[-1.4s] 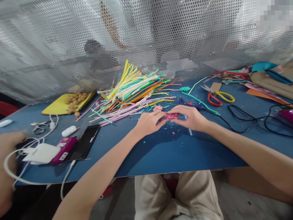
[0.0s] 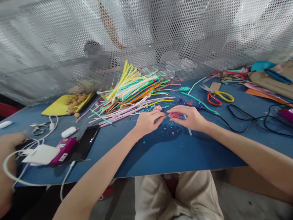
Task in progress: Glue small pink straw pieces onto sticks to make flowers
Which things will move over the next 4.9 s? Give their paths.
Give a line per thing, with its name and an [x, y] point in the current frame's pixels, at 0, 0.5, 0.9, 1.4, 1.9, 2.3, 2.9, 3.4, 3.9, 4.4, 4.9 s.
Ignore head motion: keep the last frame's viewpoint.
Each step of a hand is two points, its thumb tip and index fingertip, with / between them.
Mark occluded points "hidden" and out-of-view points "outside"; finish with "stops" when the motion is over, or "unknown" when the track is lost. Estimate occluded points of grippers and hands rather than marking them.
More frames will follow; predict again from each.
bright pink flower on a stick: [176, 115] [172, 114] [171, 112] [171, 111] [170, 114] [169, 113] [170, 112] [172, 113] [171, 106] [173, 106] [180, 108]
left hand: [164, 117]/[165, 116] [163, 117]/[164, 115] [162, 115]/[163, 114] [165, 116]/[164, 111] [167, 117]/[164, 115] [169, 118]/[166, 109] [167, 116]/[166, 110] [167, 116]/[166, 113] [159, 111]/[160, 109] [158, 109]/[161, 108] [166, 112]/[168, 111]
right hand: [172, 120]/[167, 114] [173, 121]/[167, 107] [176, 114]/[172, 110] [176, 112]/[171, 109] [173, 119]/[167, 112] [174, 116]/[168, 112] [171, 119]/[168, 110] [171, 120]/[168, 111] [178, 111]/[175, 101] [176, 110]/[174, 101] [171, 118]/[170, 114]

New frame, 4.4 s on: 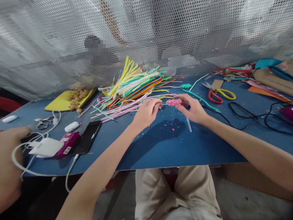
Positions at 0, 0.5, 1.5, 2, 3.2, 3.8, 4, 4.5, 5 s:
bright pink flower on a stick: [174, 103] [181, 105] [221, 84] [249, 83] [244, 106] [229, 86] [199, 86] [169, 101] [166, 114]
left hand: [159, 105]/[162, 104] [167, 108]/[168, 107] [164, 110]/[166, 109] [153, 109]/[153, 105] [153, 109]/[154, 109] [152, 103]/[153, 103] [152, 104]/[153, 104] [153, 105]/[155, 102] [163, 116]/[163, 112]
right hand: [176, 107]/[175, 98] [171, 114]/[171, 111] [179, 104]/[176, 105] [213, 74]/[208, 77] [245, 111]/[263, 109] [233, 102]/[237, 102] [211, 98]/[211, 98] [183, 102]/[184, 104] [178, 113]/[174, 113]

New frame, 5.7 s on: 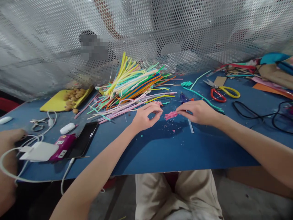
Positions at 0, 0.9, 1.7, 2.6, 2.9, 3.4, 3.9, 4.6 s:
bright pink flower on a stick: [171, 116] [170, 115] [168, 116] [167, 118] [170, 122] [172, 126] stops
left hand: [160, 114]/[163, 113] [162, 119]/[165, 117] [165, 121]/[167, 116] [165, 123]/[169, 115] [167, 121]/[169, 120] [170, 128]/[174, 125] [170, 126]/[173, 126] [168, 125]/[173, 123]
right hand: [179, 113]/[177, 113] [179, 114]/[176, 114] [178, 116]/[175, 117] [177, 117]/[174, 118] [179, 117]/[175, 118] [181, 118]/[176, 120] stops

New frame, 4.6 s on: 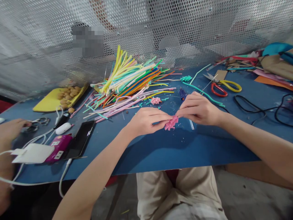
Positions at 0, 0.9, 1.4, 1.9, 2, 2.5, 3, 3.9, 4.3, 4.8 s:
bright pink flower on a stick: [172, 123] [171, 119] [170, 118] [170, 119] [169, 119] [170, 115] [172, 115] stops
left hand: [167, 122]/[173, 120] [163, 118]/[169, 118] [173, 132]/[171, 112] [174, 132]/[172, 114] [174, 133]/[172, 115] [172, 134]/[170, 113] [165, 119]/[165, 116] [164, 119]/[170, 115] [166, 121]/[169, 116] [162, 118]/[166, 114]
right hand: [180, 116]/[177, 116] [180, 114]/[177, 114] [181, 113]/[177, 114] [181, 115]/[176, 115] [181, 115]/[175, 116] [180, 112]/[175, 113] [182, 109]/[179, 110] stops

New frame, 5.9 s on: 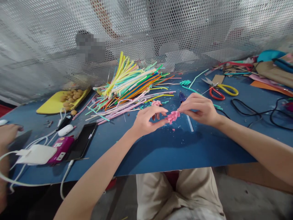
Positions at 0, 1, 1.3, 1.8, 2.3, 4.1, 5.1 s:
bright pink flower on a stick: [173, 117] [183, 69] [200, 74] [204, 73] stops
pale pink flower on a stick: [156, 103] [156, 103] [156, 103] [156, 103] [156, 103] [203, 73] [203, 73]
left hand: [168, 122]/[167, 113] [154, 103]/[153, 105] [158, 109]/[157, 109] [155, 109]/[155, 103] [147, 106]/[148, 107] [132, 101]/[131, 101] [141, 100]/[143, 100]
right hand: [182, 112]/[178, 113] [213, 80]/[210, 77] [213, 85]/[217, 79] [214, 88]/[214, 87] [215, 86]/[213, 85] [212, 88]/[214, 88] [194, 93]/[194, 86]

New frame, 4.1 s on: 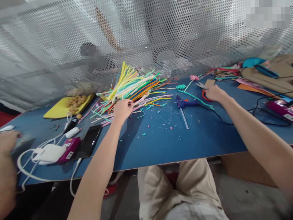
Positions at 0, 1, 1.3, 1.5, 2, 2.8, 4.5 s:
left hand: [134, 104]/[133, 104] [141, 103]/[144, 102] [152, 98]/[154, 99] [157, 99]/[157, 100] [153, 91]/[153, 92] [175, 89]/[175, 89] [100, 135]/[91, 129]
right hand: [203, 91]/[206, 91] [188, 95]/[187, 89] [183, 99]/[182, 91] [184, 97]/[183, 90] [183, 97]/[182, 92] [191, 86]/[190, 85] [210, 76]/[205, 81]

